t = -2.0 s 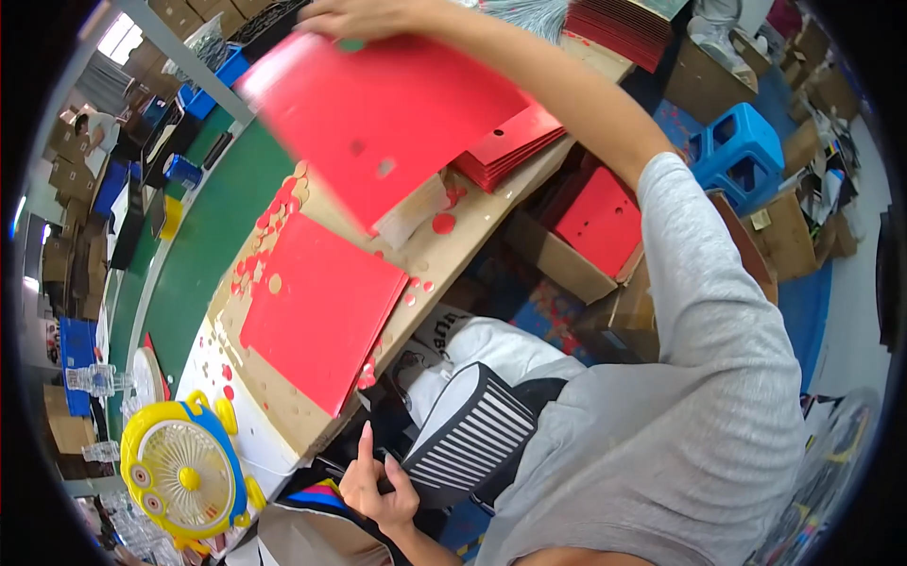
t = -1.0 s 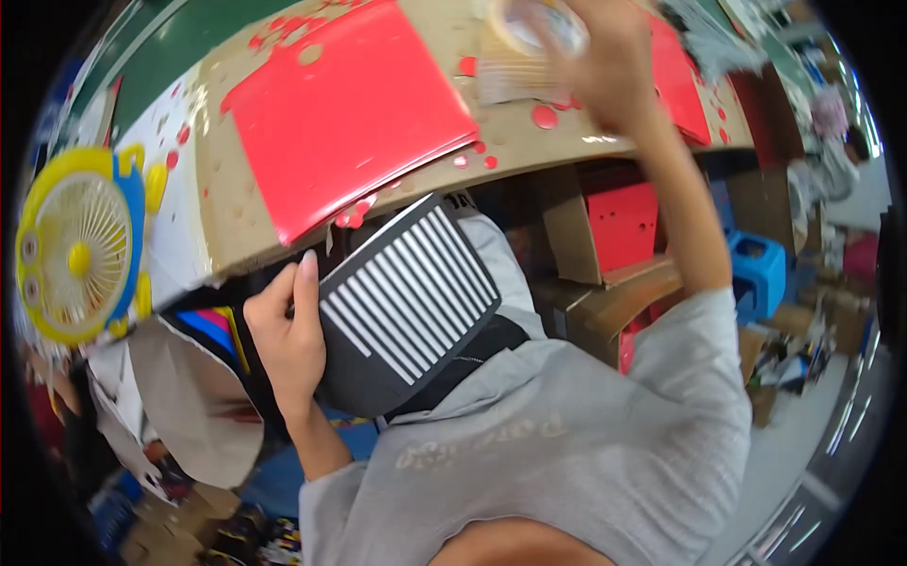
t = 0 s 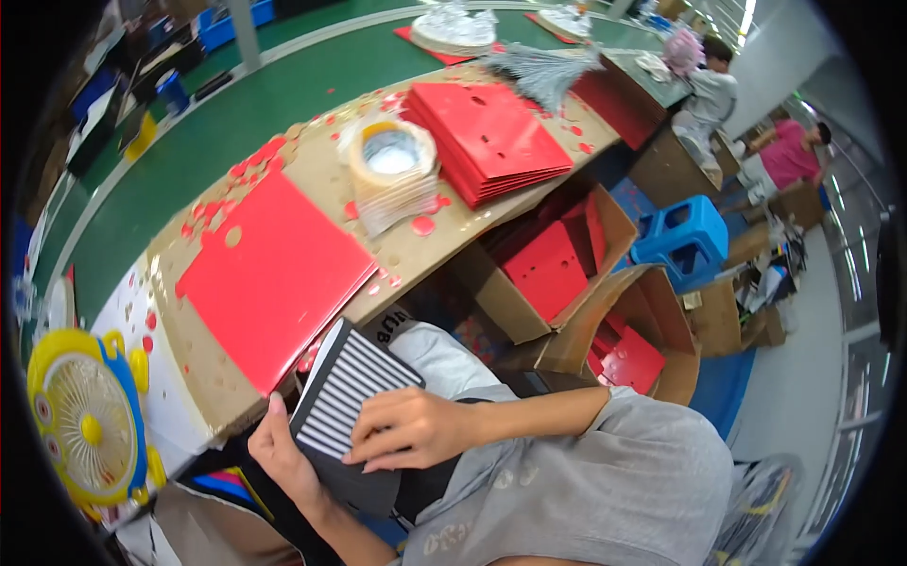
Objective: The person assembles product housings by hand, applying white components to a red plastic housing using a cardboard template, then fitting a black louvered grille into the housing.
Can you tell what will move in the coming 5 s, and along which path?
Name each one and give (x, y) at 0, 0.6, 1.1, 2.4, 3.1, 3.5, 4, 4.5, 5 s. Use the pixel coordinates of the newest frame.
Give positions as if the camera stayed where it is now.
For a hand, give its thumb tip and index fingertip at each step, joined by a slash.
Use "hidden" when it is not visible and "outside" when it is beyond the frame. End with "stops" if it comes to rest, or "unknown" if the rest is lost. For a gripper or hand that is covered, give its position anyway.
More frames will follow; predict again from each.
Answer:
red glossy sheet with holes: (276, 276) (276, 276) (276, 276) (276, 276) (255, 272) (262, 186) (483, 120) (465, 133) (495, 124)
black sheet with white grille-like stripes: (351, 413) (393, 447) (324, 453) (299, 445) (302, 448) (352, 433) (381, 449) (386, 457) (336, 445)
left hand: (269, 396)/(294, 436) (308, 400)/(307, 399) (317, 383)/(278, 347) (312, 360)/(278, 348) (311, 362)/(273, 349) (306, 414)/(283, 378) (308, 427)/(297, 461) (312, 435)/(304, 468) (256, 428)/(272, 449)
right hand: (374, 468)/(361, 458) (364, 407)/(359, 391) (248, 326)/(247, 318) (236, 229)/(222, 206) (194, 211)/(198, 195) (167, 122)/(185, 104) (458, 61)/(460, 67) (433, 85)/(438, 82) (367, 218)/(347, 201)

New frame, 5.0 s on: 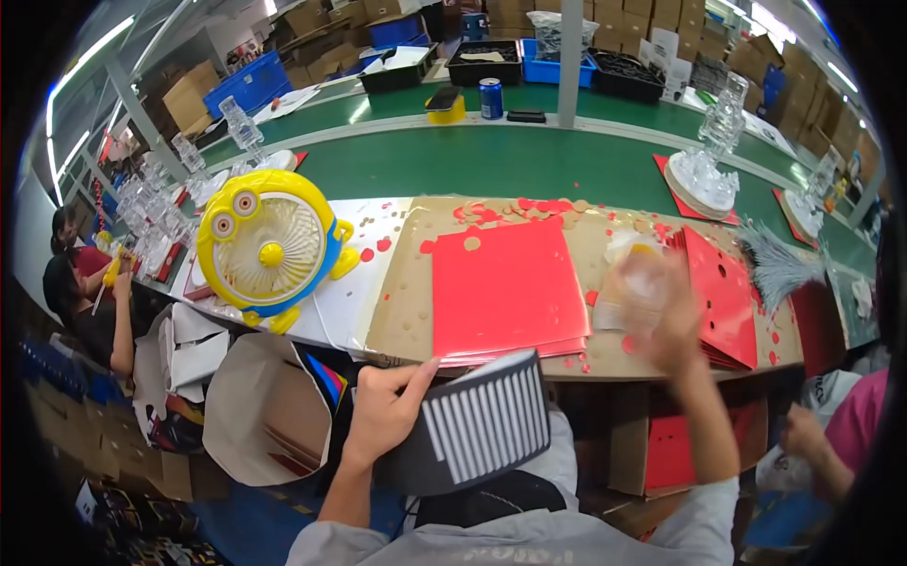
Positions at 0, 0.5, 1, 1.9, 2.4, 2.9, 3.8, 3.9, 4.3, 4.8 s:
black sheet with white grille-like stripes: (471, 424) (489, 360) (505, 359) (571, 330) (527, 410) (409, 474) (380, 431) (377, 426) (431, 477) (470, 432)
left hand: (434, 365)/(423, 387) (409, 303)/(413, 341) (454, 302)/(435, 340) (487, 293)/(491, 306) (483, 329)/(464, 355) (316, 391)/(328, 406) (205, 198)/(245, 199) (257, 353)/(289, 348) (347, 398)/(366, 418) (506, 394)/(502, 349)
right hand: (625, 308)/(623, 287) (483, 454)/(473, 428) (485, 432)/(487, 417) (516, 431)/(516, 419) (554, 399)/(584, 349) unknown

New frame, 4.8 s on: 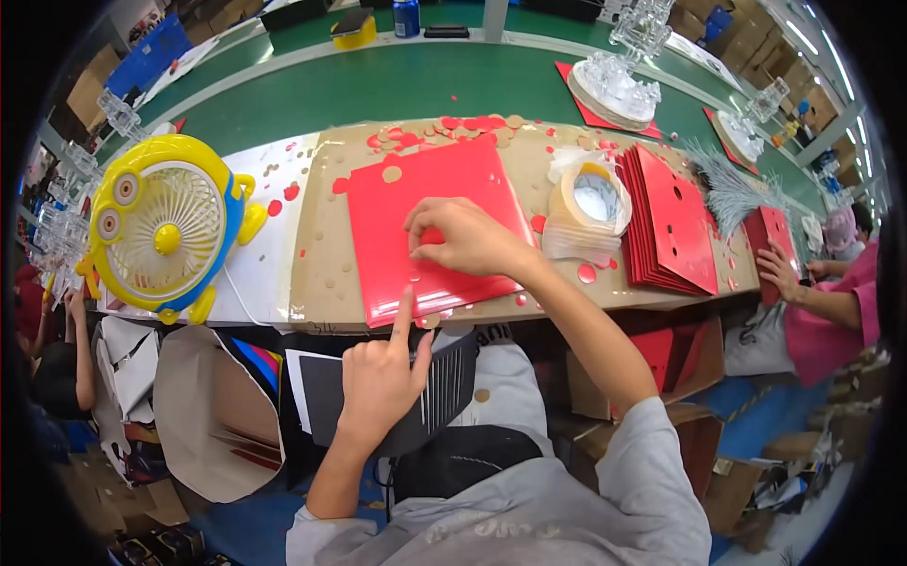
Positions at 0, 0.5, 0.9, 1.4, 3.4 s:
red glossy sheet with holes: (437, 226) (437, 226) (437, 226) (437, 226) (651, 222)
black sheet with white grille-like stripes: (397, 393) (424, 390) (405, 390) (402, 386) (291, 201)
left hand: (427, 342)/(411, 291) (428, 331)/(413, 281) (423, 327)/(414, 280) (427, 322)/(410, 278) (259, 203)/(232, 194)
right hand: (414, 247)/(414, 240) (405, 253)/(405, 248) (407, 258)/(407, 251) (430, 161)/(429, 132) (652, 162)/(653, 159)

